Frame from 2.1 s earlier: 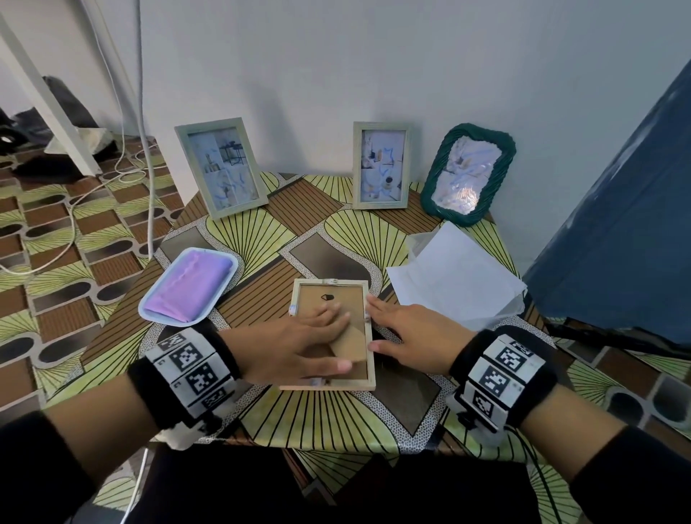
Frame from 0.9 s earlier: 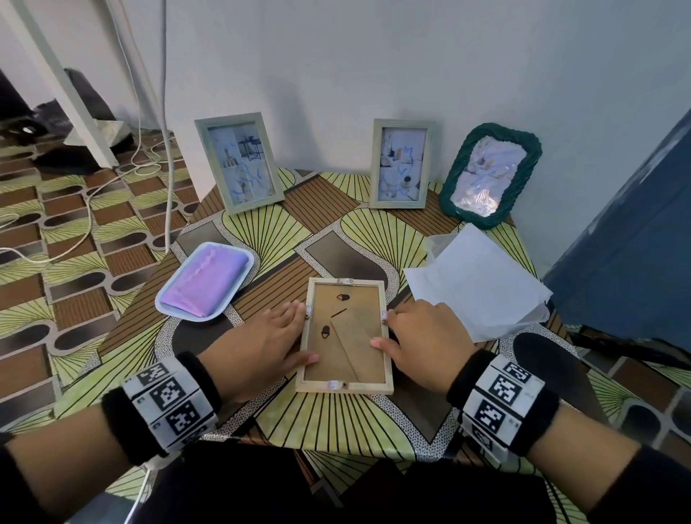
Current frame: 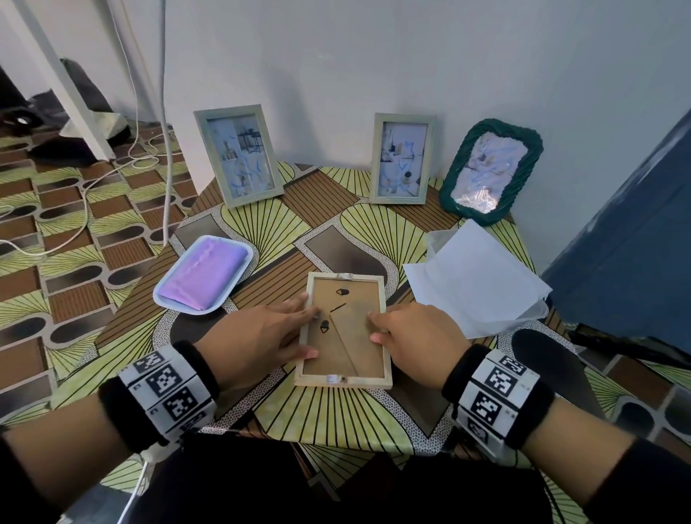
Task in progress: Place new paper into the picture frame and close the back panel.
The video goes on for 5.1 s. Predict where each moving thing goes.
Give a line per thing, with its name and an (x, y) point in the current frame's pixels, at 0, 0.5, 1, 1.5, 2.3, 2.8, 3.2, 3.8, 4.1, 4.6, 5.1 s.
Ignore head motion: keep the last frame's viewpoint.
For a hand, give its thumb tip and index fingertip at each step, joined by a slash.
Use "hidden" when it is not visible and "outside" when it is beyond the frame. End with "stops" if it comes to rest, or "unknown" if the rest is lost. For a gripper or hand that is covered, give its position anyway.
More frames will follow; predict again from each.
light wooden frame with cat photo: (344, 330) (344, 330) (330, 330) (327, 328) (328, 327) (329, 328) (329, 328) (334, 329) (337, 331) (341, 299) (323, 297)
left hand: (318, 349)/(325, 296) (289, 447)/(315, 378) (271, 375)/(279, 311) (292, 341)/(285, 288) (290, 356)/(277, 301) (290, 356)/(286, 303) (293, 359)/(295, 305) (292, 389)/(310, 297) (293, 399)/(307, 308) (280, 313)/(306, 292) (267, 284)/(285, 271)
right hand: (371, 330)/(374, 324) (353, 294)/(353, 254) (374, 331)/(386, 295) (378, 339)/(386, 329) (372, 339)/(375, 319) (370, 339)/(371, 318) (371, 340)/(368, 317) (388, 355)/(382, 325) (398, 343)/(389, 328) (401, 283)/(393, 271) (352, 335)/(362, 297)

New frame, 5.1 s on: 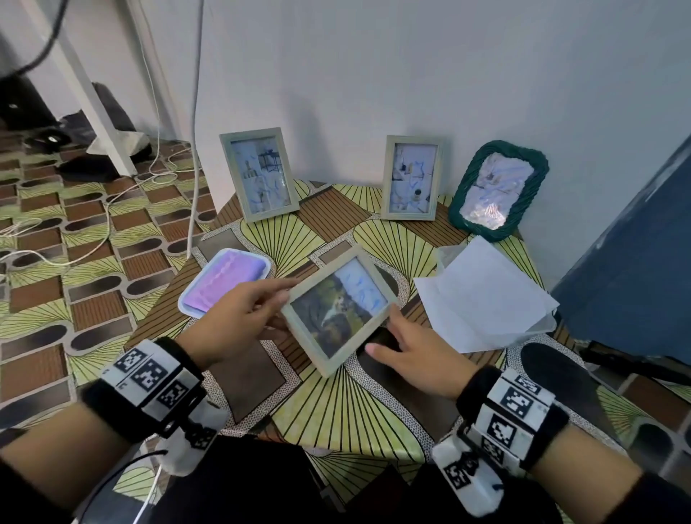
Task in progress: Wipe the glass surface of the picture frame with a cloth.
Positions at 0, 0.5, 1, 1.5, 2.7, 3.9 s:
light wooden frame with cat photo: (338, 308) (338, 331) stops
purple cloth: (223, 280) (223, 280) (238, 271) (237, 269) (325, 337) (339, 330)
left hand: (286, 294)/(303, 283) (304, 359)/(298, 353) (254, 300)/(243, 273) (224, 285)/(224, 284) (291, 285)/(307, 275) (320, 373)/(318, 295)
right hand: (366, 344)/(375, 308) (364, 330)/(367, 297) (361, 354)/(371, 307) (361, 352)/(372, 306) (347, 351)/(342, 323) (336, 353)/(338, 315)

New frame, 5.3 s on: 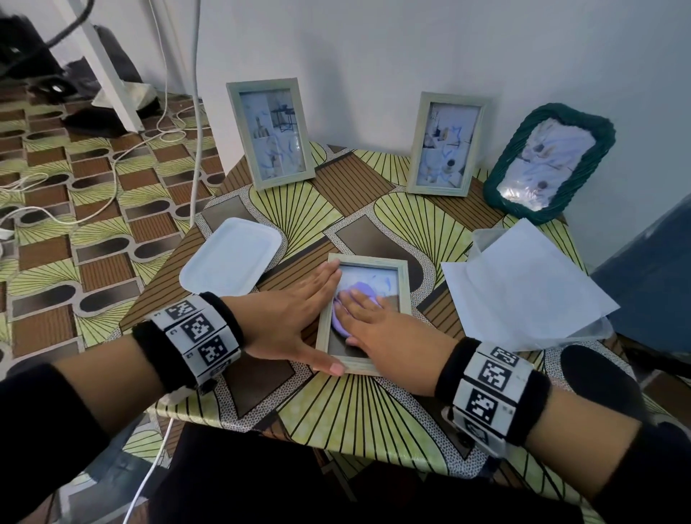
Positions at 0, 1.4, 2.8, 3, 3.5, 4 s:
purple cloth: (355, 303) (354, 282) (359, 289) (345, 298) (372, 338) (366, 292)
right hand: (356, 339)/(332, 297) (366, 313)/(333, 273) (376, 293)/(365, 294) (356, 300)/(347, 306) (395, 353)/(354, 349) (386, 297)/(363, 287)

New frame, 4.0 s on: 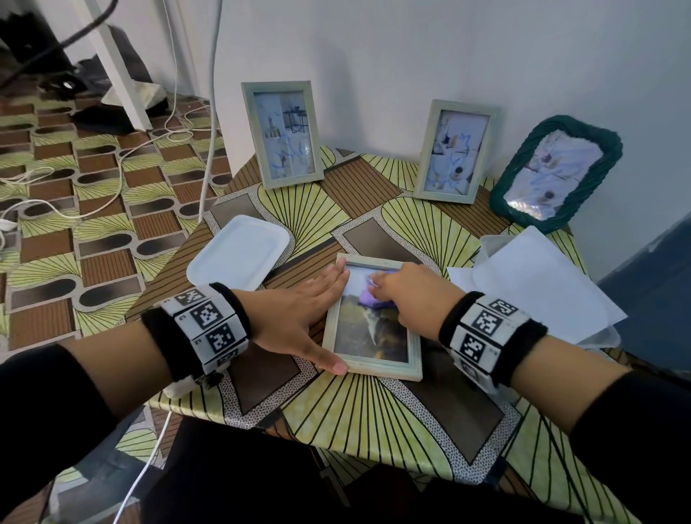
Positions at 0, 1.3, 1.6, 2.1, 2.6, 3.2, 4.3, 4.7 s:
purple cloth: (373, 294) (375, 297) (359, 289) (384, 319) (392, 324) (362, 274) (242, 254) (242, 254)
left hand: (345, 370)/(349, 267) (348, 371)/(351, 268) (352, 371)/(351, 265) (351, 374)/(353, 264) (400, 358)/(400, 287) (348, 278)/(375, 260) (337, 294)/(332, 269) (337, 308)/(339, 266)
right hand: (393, 299)/(370, 288) (389, 307)/(366, 293) (373, 293)/(359, 294) (409, 291)/(391, 273) (416, 381)/(415, 305) (406, 354)/(398, 310) (416, 311)/(427, 300) (418, 306)/(417, 303)

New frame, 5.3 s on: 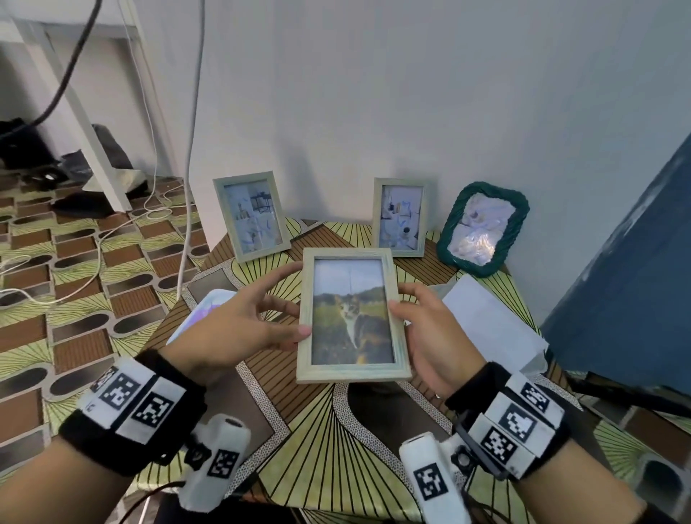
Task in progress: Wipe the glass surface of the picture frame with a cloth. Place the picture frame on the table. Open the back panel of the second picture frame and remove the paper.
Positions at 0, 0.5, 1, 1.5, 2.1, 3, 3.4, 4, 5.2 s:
light wooden frame with cat photo: (352, 314) (328, 244) (324, 190) (324, 195) (327, 218) stops
light wooden frame with furniture print: (253, 216) (253, 216) (253, 216) (253, 216) (253, 216) (253, 217) (251, 217) (302, 241) (355, 385)
left hand: (309, 332)/(310, 261) (302, 264)/(288, 202) (306, 202)/(297, 164) (305, 217)/(301, 172) (311, 212)/(296, 190) (233, 231)/(213, 200) (234, 231)/(216, 199) (261, 253)/(255, 205) (317, 382)/(333, 375)
right hand: (386, 305)/(383, 287) (360, 257)/(367, 200) (351, 213)/(351, 163) (350, 217)/(353, 177) (344, 195)/(361, 180) (269, 214)/(282, 202) (268, 219)/(277, 208) (341, 221)/(329, 218) (387, 360)/(379, 367)

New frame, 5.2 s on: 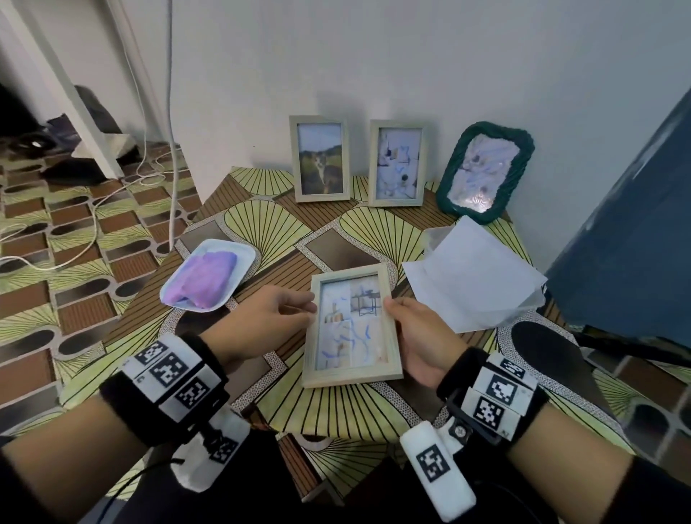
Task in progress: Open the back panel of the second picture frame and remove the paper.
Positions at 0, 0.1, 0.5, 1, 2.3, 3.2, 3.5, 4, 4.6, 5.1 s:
light wooden frame with furniture print: (351, 325) (354, 323) (348, 308) (305, 315) (312, 333) (311, 332) (312, 334) (316, 333) (323, 325) (324, 326)
left hand: (312, 319)/(327, 311) (315, 313)/(332, 314) (337, 264)/(342, 279) (274, 286)/(283, 260) (284, 309)/(282, 283) (277, 339)/(283, 314) (257, 405)/(274, 374) (272, 356)/(274, 303) (277, 324)/(270, 299) (276, 316)/(262, 316)
right hand: (383, 299)/(374, 305) (386, 295)/(375, 301) (375, 272)/(353, 273) (342, 346)/(325, 311) (335, 314)/(344, 304) (340, 289)/(330, 280) (352, 302)/(341, 297) (373, 340)/(365, 329) (367, 317)/(392, 317) (360, 308)/(382, 305)

